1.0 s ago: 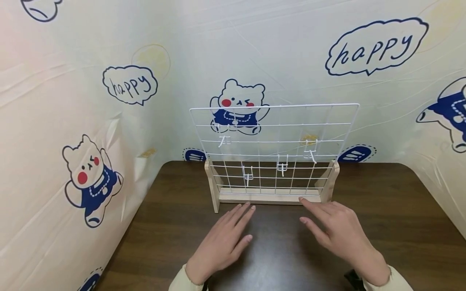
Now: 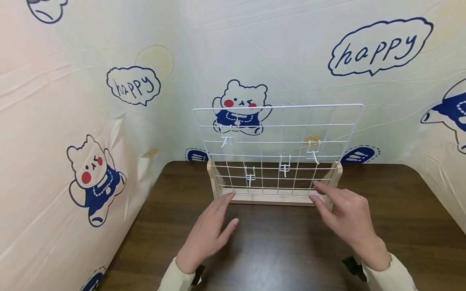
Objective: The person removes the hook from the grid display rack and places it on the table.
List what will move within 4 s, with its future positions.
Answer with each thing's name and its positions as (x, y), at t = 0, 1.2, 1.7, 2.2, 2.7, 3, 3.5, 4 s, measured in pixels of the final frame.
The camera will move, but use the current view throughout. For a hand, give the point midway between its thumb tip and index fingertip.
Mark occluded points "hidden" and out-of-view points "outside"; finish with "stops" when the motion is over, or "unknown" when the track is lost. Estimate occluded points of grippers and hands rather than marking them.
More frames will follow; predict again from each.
left hand: (230, 206) (204, 187) (202, 179) (198, 171) (200, 167) (200, 164) (201, 162) (203, 163)
right hand: (307, 191) (313, 174) (312, 169) (311, 167) (309, 164) stops

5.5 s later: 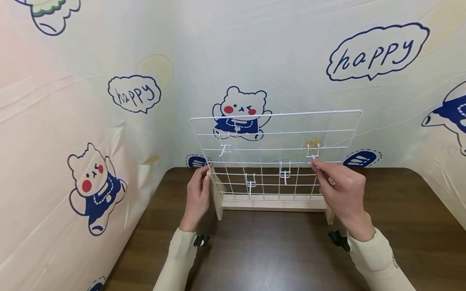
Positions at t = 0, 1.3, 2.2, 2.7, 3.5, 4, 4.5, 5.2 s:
white wire hook: (312, 154) (318, 172) (316, 187) (317, 190) (317, 199) (318, 206) (318, 209) (317, 214)
right hand: (307, 165) (315, 183) (313, 198) (314, 201) (313, 210) (312, 215) (313, 218) (312, 222)

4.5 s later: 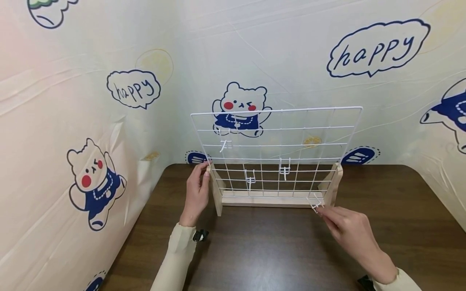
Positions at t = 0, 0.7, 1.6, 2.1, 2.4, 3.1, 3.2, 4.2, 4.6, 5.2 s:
white wire hook: (317, 205) (315, 210) (313, 215) (314, 220) (314, 221) (315, 222) (315, 221) (314, 224) stops
right hand: (312, 214) (311, 218) (310, 223) (311, 227) (313, 227) (309, 236) (309, 236) (310, 237) (308, 238) (280, 216)

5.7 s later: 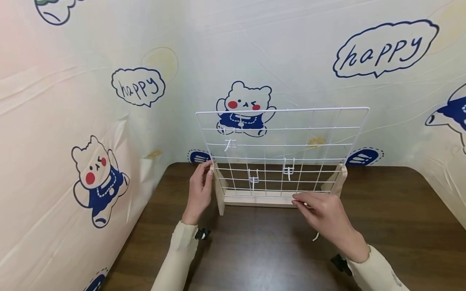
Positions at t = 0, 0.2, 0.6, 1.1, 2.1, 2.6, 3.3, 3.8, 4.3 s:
white wire hook: (288, 169) (288, 169) (288, 169) (288, 169) (289, 170) (289, 167) (292, 170) (295, 179) (296, 187)
right hand: (286, 201) (287, 197) (287, 188) (285, 181) (281, 178) (283, 175) (286, 176) (288, 188) (290, 197)

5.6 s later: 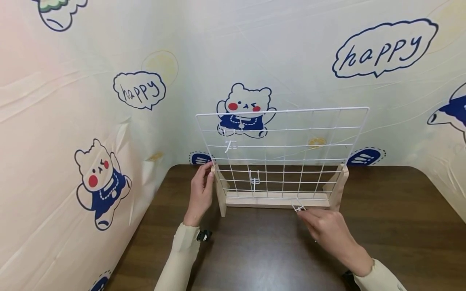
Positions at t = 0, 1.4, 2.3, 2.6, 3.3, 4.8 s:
white wire hook: (299, 209) (297, 221) (297, 225) stops
right hand: (294, 216) (296, 231) (295, 240) (293, 242) stops

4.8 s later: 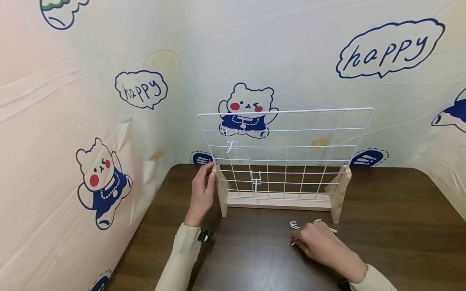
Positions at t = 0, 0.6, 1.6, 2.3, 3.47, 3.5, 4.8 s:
white wire hook: (296, 229) (295, 241) stops
right hand: (291, 243) (287, 235) (266, 213) (254, 195) (242, 174) (241, 173) (221, 155)

